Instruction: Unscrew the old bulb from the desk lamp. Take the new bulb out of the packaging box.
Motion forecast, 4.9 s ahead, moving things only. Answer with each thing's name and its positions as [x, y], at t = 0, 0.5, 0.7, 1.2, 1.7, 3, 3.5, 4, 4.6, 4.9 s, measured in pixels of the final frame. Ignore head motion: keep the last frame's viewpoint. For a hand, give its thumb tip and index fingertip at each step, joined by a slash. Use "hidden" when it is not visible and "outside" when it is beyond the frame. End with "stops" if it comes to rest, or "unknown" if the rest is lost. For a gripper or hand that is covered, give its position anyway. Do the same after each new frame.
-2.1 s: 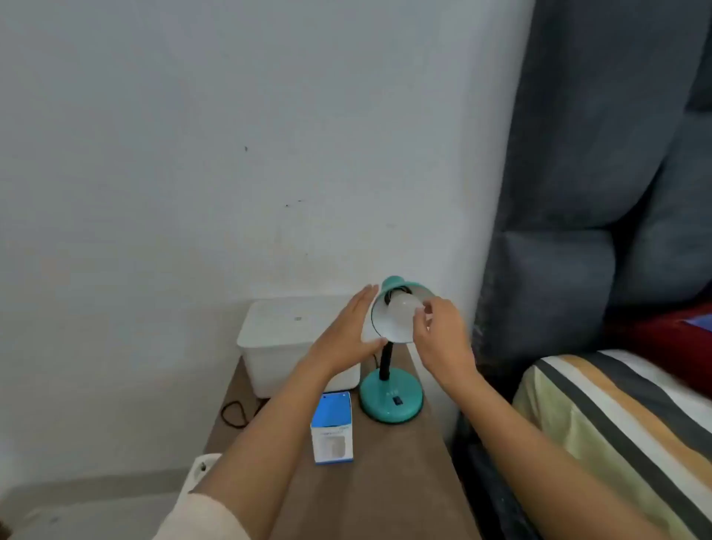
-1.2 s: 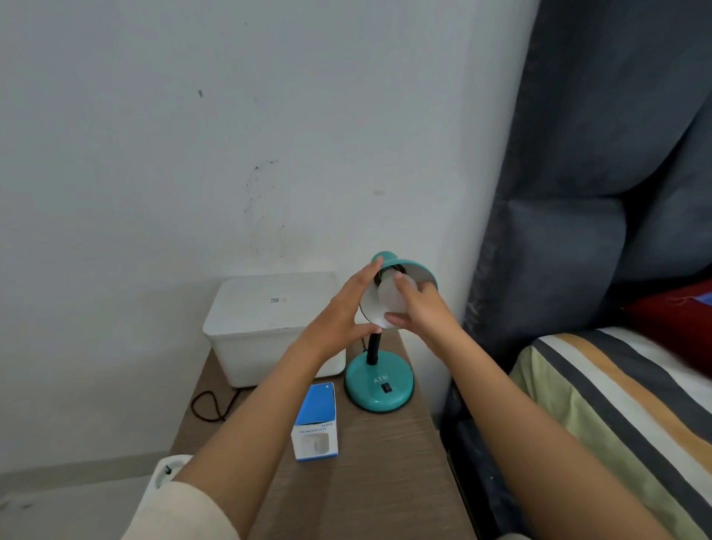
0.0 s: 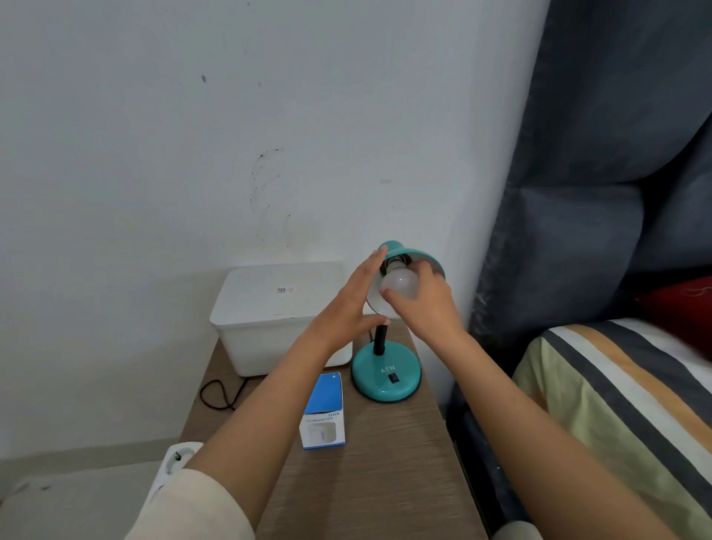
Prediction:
white light bulb: [400, 283] [405, 333] [395, 394] [366, 423] stops
white light bulb: hidden hidden hidden hidden hidden [318, 398] [314, 394] [321, 395] [329, 392] [347, 392]
left hand: [391, 319]/[385, 249] [355, 343]/[341, 302] [335, 389]/[307, 351] [336, 420]/[299, 366] [335, 420]/[302, 367] [336, 420]/[297, 357] stops
right hand: [385, 285]/[407, 260] [388, 345]/[408, 315] [379, 405]/[397, 376] [352, 435]/[367, 401] [321, 397]/[319, 373] [334, 342]/[333, 330] [298, 405]/[300, 390] [306, 400]/[305, 376] [311, 399]/[318, 373] [330, 402]/[342, 378]

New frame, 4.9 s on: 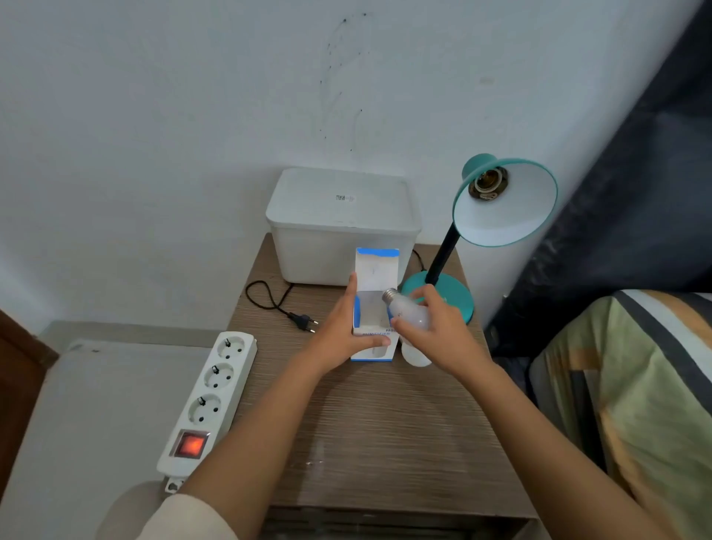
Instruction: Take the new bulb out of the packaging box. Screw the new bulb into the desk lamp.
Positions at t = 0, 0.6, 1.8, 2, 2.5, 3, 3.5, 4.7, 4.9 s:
white light bulb: [408, 312] [411, 295] [413, 297] [445, 298] [505, 210] [511, 200] [503, 198] [500, 192] [509, 191]
left hand: [390, 339]/[352, 269] [389, 338]/[355, 271] [383, 338]/[364, 288] [388, 331]/[355, 277] [477, 256]/[485, 151] [483, 242]/[505, 153] [473, 246]/[501, 158] [476, 242]/[488, 157] [474, 247]/[489, 160]
right hand: [390, 319]/[404, 297] [399, 273]/[407, 270] [392, 301]/[410, 279] [424, 295]/[443, 278] [492, 206]/[512, 193] [501, 187]/[517, 180] [483, 194]/[518, 181] [485, 195]/[519, 162] [501, 172]/[525, 176]

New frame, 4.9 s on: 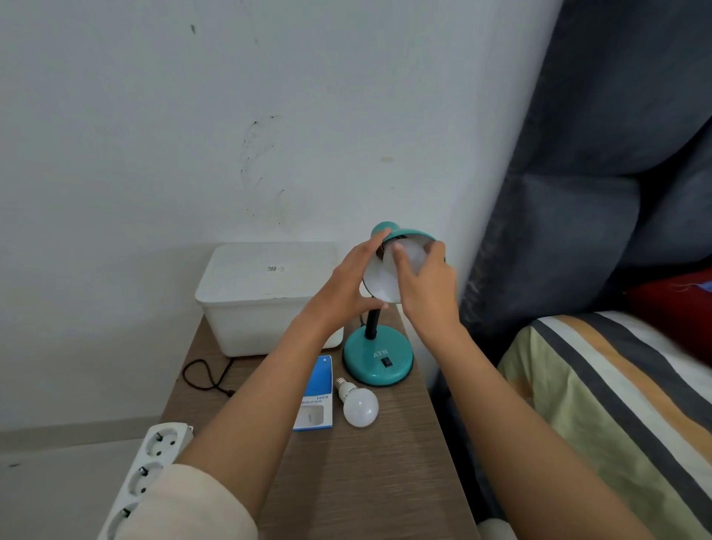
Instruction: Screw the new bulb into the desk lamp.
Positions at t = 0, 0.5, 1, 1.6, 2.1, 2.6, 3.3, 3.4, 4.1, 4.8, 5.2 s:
right hand: [393, 244]/[418, 242] [388, 247]/[411, 253] [393, 248]/[414, 252] [390, 254]/[421, 246] [395, 248]/[407, 259] [386, 249]/[399, 264] [380, 260]/[409, 257] [385, 258]/[398, 269] [387, 259]/[411, 253] [388, 258]/[417, 246] [388, 257]/[416, 241]

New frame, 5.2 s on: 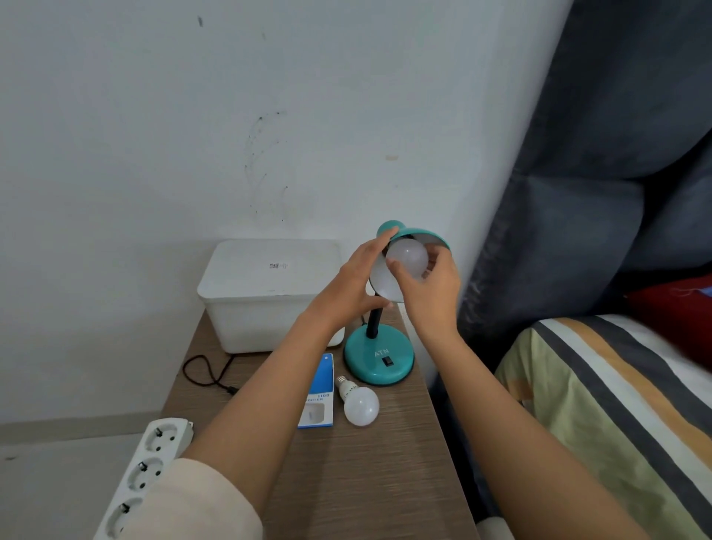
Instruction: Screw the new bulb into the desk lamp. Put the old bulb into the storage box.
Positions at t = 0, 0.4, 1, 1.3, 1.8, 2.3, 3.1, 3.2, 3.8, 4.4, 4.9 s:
white storage box lid: [275, 267] [275, 267] [275, 267] [275, 267] [278, 268] [278, 268] [278, 268] [279, 268] [279, 266] [281, 263] [266, 252]
left hand: [392, 305]/[393, 228] [388, 301]/[393, 229] [279, 290]/[259, 271] [239, 280]/[206, 272] [239, 278]/[222, 269] [236, 274]/[224, 265] [241, 290]/[215, 270] [242, 291]/[216, 269] [233, 285]/[212, 268] [238, 284]/[227, 256] [220, 287]/[200, 242]
right hand: [393, 255]/[421, 240] [401, 263]/[423, 240] [336, 315]/[345, 310] [329, 284]/[344, 290] [325, 272]/[347, 260] [324, 273]/[348, 260] [318, 277]/[346, 260] [316, 281]/[345, 260] [309, 288]/[344, 262] [300, 282]/[341, 252] [288, 286]/[335, 244]

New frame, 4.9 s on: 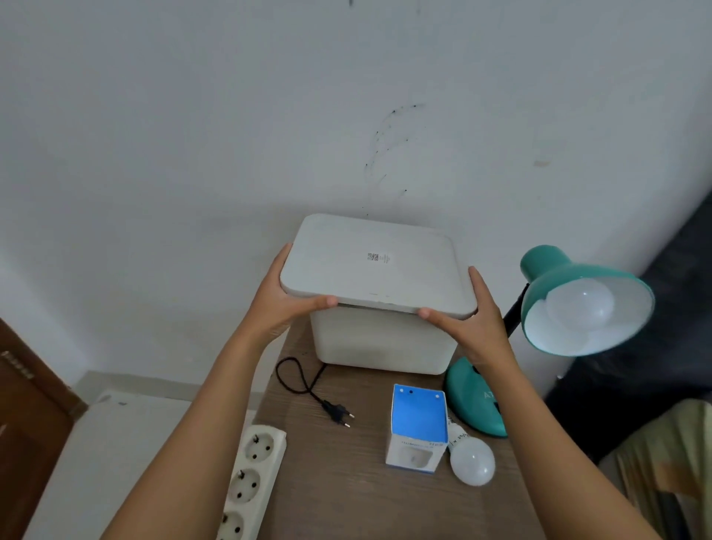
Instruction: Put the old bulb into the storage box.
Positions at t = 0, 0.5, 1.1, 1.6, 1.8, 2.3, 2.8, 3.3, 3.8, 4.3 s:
white light bulb: [469, 457] [469, 457] [469, 457] [469, 457] [469, 457] [464, 447] [471, 418] [415, 283] [400, 289] [411, 299]
white storage box lid: [378, 262] [371, 425] outside [389, 537] [390, 537] outside stops
left hand: [339, 303]/[320, 249] outside/[266, 471] outside outside outside [351, 321]/[311, 302] [364, 310]/[308, 275] [367, 311]/[326, 282] [358, 312]/[328, 278] [338, 395]/[307, 365]
right hand: [414, 312]/[464, 264] outside/[484, 475] outside outside outside [452, 452]/[465, 425] [459, 425]/[476, 398] [401, 291]/[417, 265] [388, 303]/[401, 283] [452, 382]/[468, 350]

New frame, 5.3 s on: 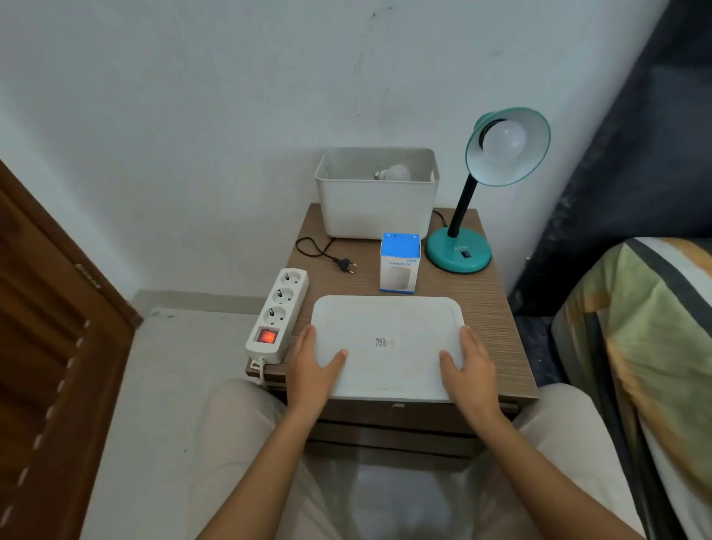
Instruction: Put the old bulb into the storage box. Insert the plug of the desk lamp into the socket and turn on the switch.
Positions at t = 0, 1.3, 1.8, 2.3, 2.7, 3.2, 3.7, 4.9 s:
white storage box lid: [387, 345] [377, 166] stops
black lamp plug with cord: [345, 265] [345, 265] [345, 265] [345, 265] [345, 265] [332, 256] [285, 272] [285, 274]
left hand: [342, 350]/[311, 327] [338, 161]/[336, 159] [339, 161]/[322, 152] [322, 164]/[308, 162] [313, 274]/[287, 266] [299, 298]/[274, 273] stops
right hand: [444, 350]/[465, 326] [420, 163]/[424, 166] [420, 164]/[428, 167] [397, 172]/[404, 160] [338, 249]/[340, 240] [325, 260]/[323, 255] [288, 278]/[280, 271] [288, 279]/[281, 271]

